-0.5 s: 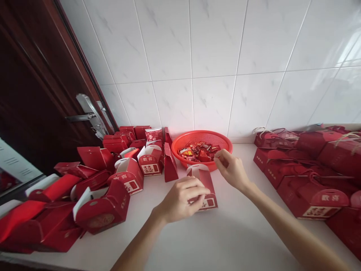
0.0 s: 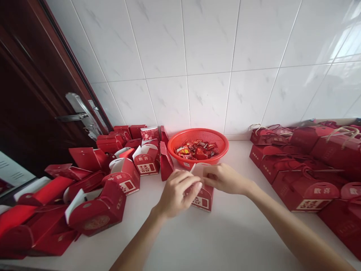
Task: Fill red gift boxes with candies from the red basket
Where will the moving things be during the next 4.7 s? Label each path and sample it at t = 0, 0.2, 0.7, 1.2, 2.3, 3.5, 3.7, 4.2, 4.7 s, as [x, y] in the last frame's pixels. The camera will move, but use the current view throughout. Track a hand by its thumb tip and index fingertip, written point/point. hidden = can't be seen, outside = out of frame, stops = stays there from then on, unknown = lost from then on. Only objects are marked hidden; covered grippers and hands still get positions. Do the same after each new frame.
bunch of candies with a white-dotted red packet: hidden hidden hidden hidden [204, 139] [197, 141] [199, 140] stops
left hand: [199, 183]/[202, 183] [190, 176]/[191, 178] [196, 187]/[195, 183] [194, 181]/[197, 183] [190, 150]/[193, 151] [199, 149]/[198, 137] [200, 144]/[199, 140] [200, 141]/[200, 140] [199, 141]/[199, 143]
right hand: [203, 178]/[207, 184] [211, 180]/[214, 184] [225, 187]/[224, 182] [209, 146]/[212, 148] [202, 143]/[203, 139] [196, 145]/[201, 145] [198, 143]/[202, 143] [198, 141]/[199, 141] [198, 143]/[198, 143]

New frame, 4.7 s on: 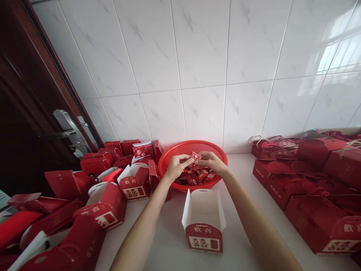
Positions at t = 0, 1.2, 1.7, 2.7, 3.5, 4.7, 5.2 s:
bunch of candies with a white-dotted red packet: [196, 157] [202, 154] [203, 154] [199, 157] [207, 154] [208, 153] [205, 152]
left hand: [196, 159]/[196, 160] [189, 184]/[195, 180] [184, 166]/[190, 160] [185, 156]/[187, 151] [189, 163]/[188, 161] [190, 155]/[188, 158] [195, 150]/[193, 151]
right hand: [194, 163]/[194, 161] [202, 154]/[207, 153] [200, 154]/[205, 153] [197, 158]/[204, 157] [204, 151]/[205, 151] [204, 149]/[206, 150] [201, 150]/[202, 151]

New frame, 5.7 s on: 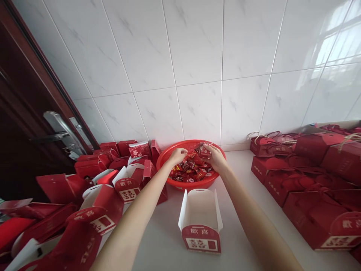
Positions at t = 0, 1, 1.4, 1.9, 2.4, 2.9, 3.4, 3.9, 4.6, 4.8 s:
bunch of candies with a white-dotted red packet: [205, 149] [205, 150] [205, 150] [210, 140] [205, 147] [208, 149] [215, 144] [222, 145] [223, 160] [221, 159]
red candy packet with gold emblem: hidden [191, 149] [192, 147] [179, 147] [162, 147] [169, 153] [178, 156] [184, 151] [174, 153] [176, 153]
left hand: [189, 151]/[189, 151] [191, 148]/[191, 151] [196, 150]/[195, 150] [183, 145]/[183, 145] [174, 148]/[176, 150] [167, 147]/[172, 142] [169, 150]/[174, 147] [174, 162]/[177, 165] [156, 160]/[165, 167] [156, 160]/[164, 167]
right hand: [201, 144]/[204, 147] [204, 144]/[204, 145] [202, 145]/[203, 146] [208, 132]/[205, 134] [181, 158]/[190, 157] [182, 157]/[192, 160] [191, 152]/[200, 154] [195, 154]/[198, 141] [192, 174]/[189, 148] [191, 172]/[191, 154]

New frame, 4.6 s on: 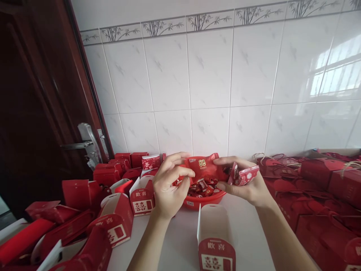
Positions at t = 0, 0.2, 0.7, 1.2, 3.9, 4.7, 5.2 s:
bunch of candies with a white-dotted red packet: [243, 174] [240, 173] [243, 174] [242, 165] [234, 162] [232, 177] [224, 196]
red candy packet with gold emblem: [201, 166] [202, 166] [205, 167] [210, 170] [207, 168] [210, 192] [217, 211]
left hand: [184, 171]/[195, 177] [185, 171]/[194, 176] [187, 171]/[196, 178] [204, 177]/[206, 172] unknown
right hand: [216, 184]/[214, 163] [215, 183]/[214, 168] [219, 183]/[218, 171] [218, 173]/[222, 169] [216, 172]/[225, 173] [222, 191]/[231, 191] [224, 208]/[224, 205]

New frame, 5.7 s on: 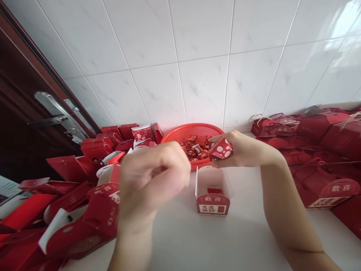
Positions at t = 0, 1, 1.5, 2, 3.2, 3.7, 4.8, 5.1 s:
red gift box with white interior: [213, 193] [212, 193] [205, 190] [206, 190] [204, 193] stops
bunch of candies with a white-dotted red packet: [221, 149] [216, 140] [213, 152] [209, 146] [203, 191] [203, 191] hidden hidden
left hand: [193, 153]/[184, 177] [203, 170]/[204, 173] [191, 178]/[192, 179] [196, 191]/[200, 169] [194, 197]/[200, 174] [195, 198]/[197, 171] [205, 207]/[198, 186] [201, 192]/[195, 182]
right hand: [215, 164]/[219, 161] [208, 155]/[212, 153] [208, 167]/[210, 167] [199, 153]/[204, 147] [200, 170]/[203, 172] [217, 176]/[209, 178] [207, 179]/[203, 161] [210, 177]/[208, 169]

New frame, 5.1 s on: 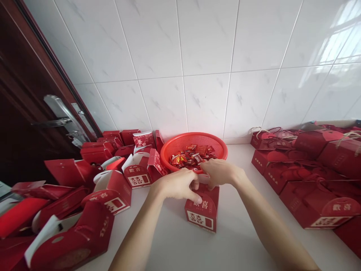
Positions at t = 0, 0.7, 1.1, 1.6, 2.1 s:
red gift box with white interior: [202, 205] [203, 208] [203, 208] [207, 209] [211, 207]
left hand: [201, 204]/[195, 193] [198, 204]/[199, 196] [199, 208]/[197, 196] [199, 218]/[202, 192] [207, 220]/[205, 194]
right hand: [210, 188]/[208, 180] [205, 199]/[206, 198] [206, 196]/[202, 197] [208, 202]/[203, 199] [212, 196]/[210, 193]

